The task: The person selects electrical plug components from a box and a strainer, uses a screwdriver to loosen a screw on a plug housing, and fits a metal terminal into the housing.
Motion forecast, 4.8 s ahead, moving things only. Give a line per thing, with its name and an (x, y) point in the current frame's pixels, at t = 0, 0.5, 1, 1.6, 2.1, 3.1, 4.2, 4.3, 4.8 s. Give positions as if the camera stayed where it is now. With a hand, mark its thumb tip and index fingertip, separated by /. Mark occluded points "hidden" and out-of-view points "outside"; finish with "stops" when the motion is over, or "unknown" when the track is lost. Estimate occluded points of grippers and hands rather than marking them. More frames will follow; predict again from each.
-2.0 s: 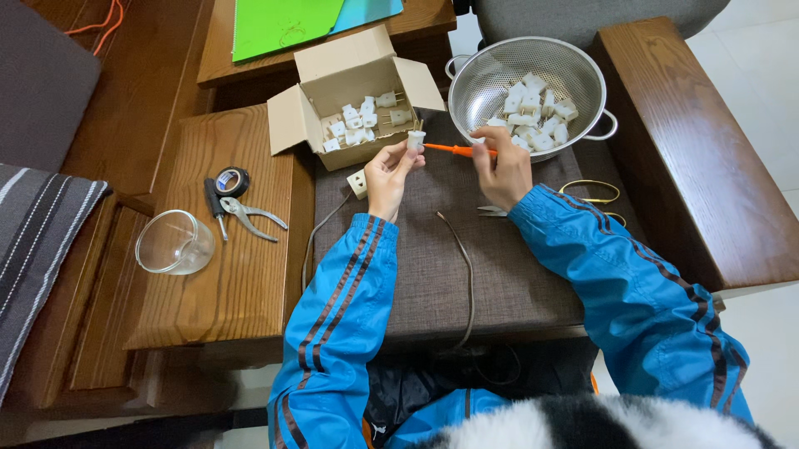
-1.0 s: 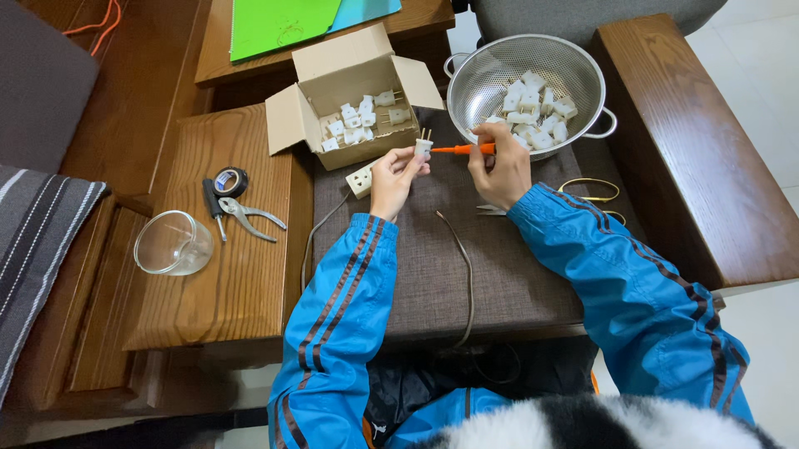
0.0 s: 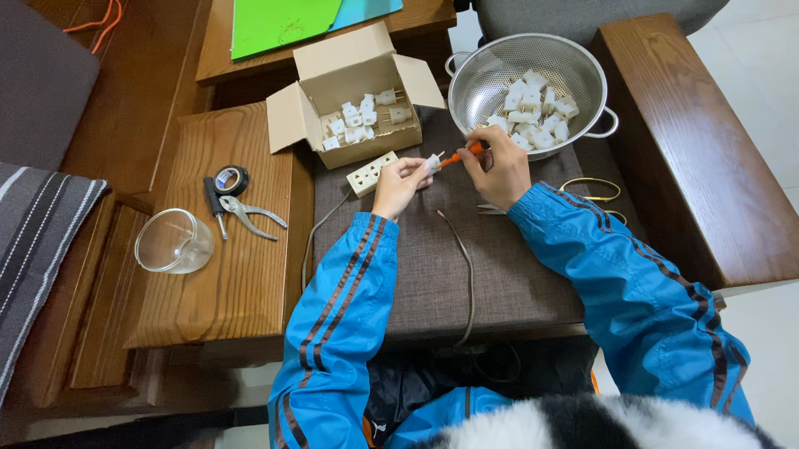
white plug housing half: (431, 163) (430, 169) (423, 168) (432, 179) (427, 172) (412, 166) (439, 167) stops
white plug housing half: (433, 166) (432, 174) (426, 173) (433, 184) (435, 183) (439, 186) hidden hidden hidden
brass plug pin terminal: (441, 155) (444, 165) (438, 164) (442, 171) (445, 177) hidden hidden hidden hidden
brass plug pin terminal: (431, 149) (434, 162) (438, 174) (442, 180) (446, 185) hidden hidden hidden hidden
left hand: (430, 164)/(427, 159) (427, 169)/(432, 158) (427, 174)/(433, 157) (438, 186)/(443, 174) (434, 176)/(435, 158) (419, 166)/(421, 160) (434, 172)/(435, 165) (434, 172)/(434, 167) (441, 171)/(442, 163)
right hand: (461, 148)/(469, 138) (464, 148)/(465, 140) (458, 154)/(459, 153) (467, 173)/(465, 167) (468, 168)/(470, 171) (449, 184)/(450, 182) (454, 174)/(449, 163) (454, 173)/(449, 162) (452, 168)/(449, 161)

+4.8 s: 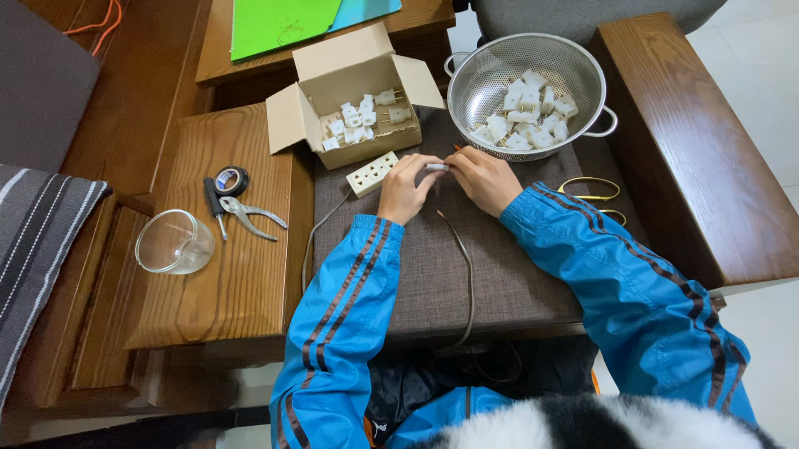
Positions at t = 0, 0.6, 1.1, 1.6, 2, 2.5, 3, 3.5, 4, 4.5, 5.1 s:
white plug housing half: (436, 167) (435, 168) (428, 160) (427, 159) (427, 161) (424, 157) (423, 159) (438, 157) (417, 152) (428, 167) (428, 167)
left hand: (440, 171)/(442, 164) (443, 173)/(445, 166) (436, 163)/(436, 156) (436, 164)/(433, 158) (432, 164)/(432, 157) (429, 162)/(424, 159) (421, 165)/(418, 158) (430, 167)/(431, 159) (410, 157)/(407, 144) (409, 156)/(416, 147) (434, 177)/(430, 156)
right hand: (452, 168)/(448, 161) (453, 164)/(451, 165) (454, 169)/(451, 165) (456, 181)/(457, 179) (450, 183)/(452, 180) (449, 186)/(450, 180) (448, 175)/(446, 158) (454, 166)/(453, 158) (471, 177)/(469, 172) stops

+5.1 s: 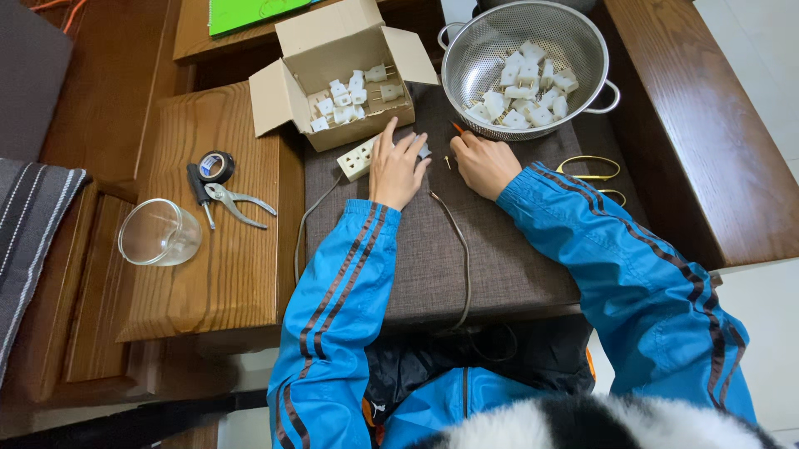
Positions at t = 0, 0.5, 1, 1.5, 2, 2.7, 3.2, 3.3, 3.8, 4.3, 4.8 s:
orange screwdriver: (458, 128) (458, 128) (458, 128) (458, 128) (458, 128) (458, 128) (460, 130) (461, 131) (426, 133) stops
white plug housing half: (423, 150) (437, 150) (431, 148) (408, 145) stops
brass plug pin terminal: hidden hidden hidden hidden hidden (439, 147) (406, 126) (405, 126) (385, 119) (398, 122) (399, 126)
left hand: (428, 158)/(423, 136) (438, 158)/(445, 135) (438, 157)/(437, 141) (410, 149)/(411, 139) (427, 142)/(423, 135) (436, 151)/(440, 145) (405, 128)/(405, 125) (404, 127)/(403, 123) (385, 121)/(385, 118) (396, 125)/(400, 121) (396, 125)/(399, 122)
right hand: (461, 159)/(462, 150) (459, 159)/(462, 151) (460, 160)/(463, 151) (459, 159)/(463, 152) (447, 152)/(449, 148) (443, 148)/(444, 145) (474, 150)/(474, 143) (476, 150)/(477, 142) (442, 147)/(442, 132) stops

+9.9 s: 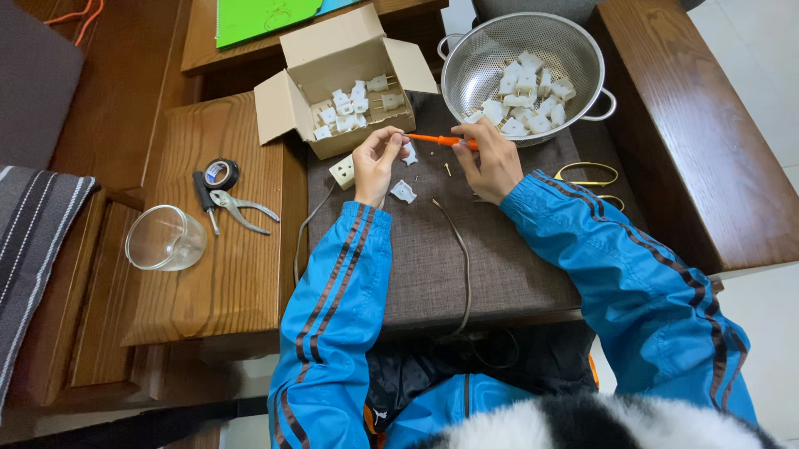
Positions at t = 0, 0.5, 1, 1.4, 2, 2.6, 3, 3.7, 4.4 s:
brass plug pin terminal: (402, 135) (401, 134) (401, 134) (402, 134) (402, 133) (402, 134) (400, 133) (387, 127) (432, 155)
left hand: (399, 134)/(401, 130) (397, 134)/(399, 129) (399, 133)/(401, 129) (400, 134)/(401, 129) (399, 133)/(400, 129) (400, 134)/(401, 129) (398, 133)/(399, 129) (384, 129)/(387, 125) (433, 156)/(436, 148)
right hand: (456, 143)/(455, 129) (453, 144)/(451, 131) (454, 143)/(453, 129) (457, 143)/(454, 130) (457, 143)/(454, 131) (455, 145)/(453, 132) (452, 147)/(453, 132) (448, 148)/(447, 139) (438, 158)/(432, 155)

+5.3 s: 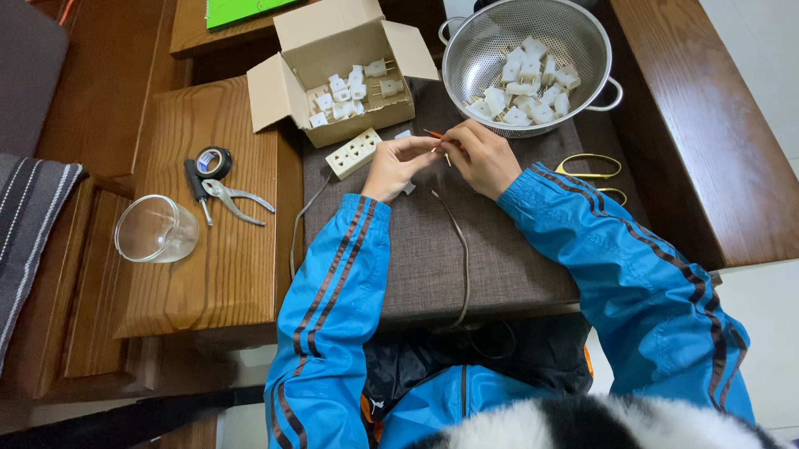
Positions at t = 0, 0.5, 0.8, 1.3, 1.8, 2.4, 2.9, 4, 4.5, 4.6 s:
brass plug pin terminal: (447, 158) (439, 148) stops

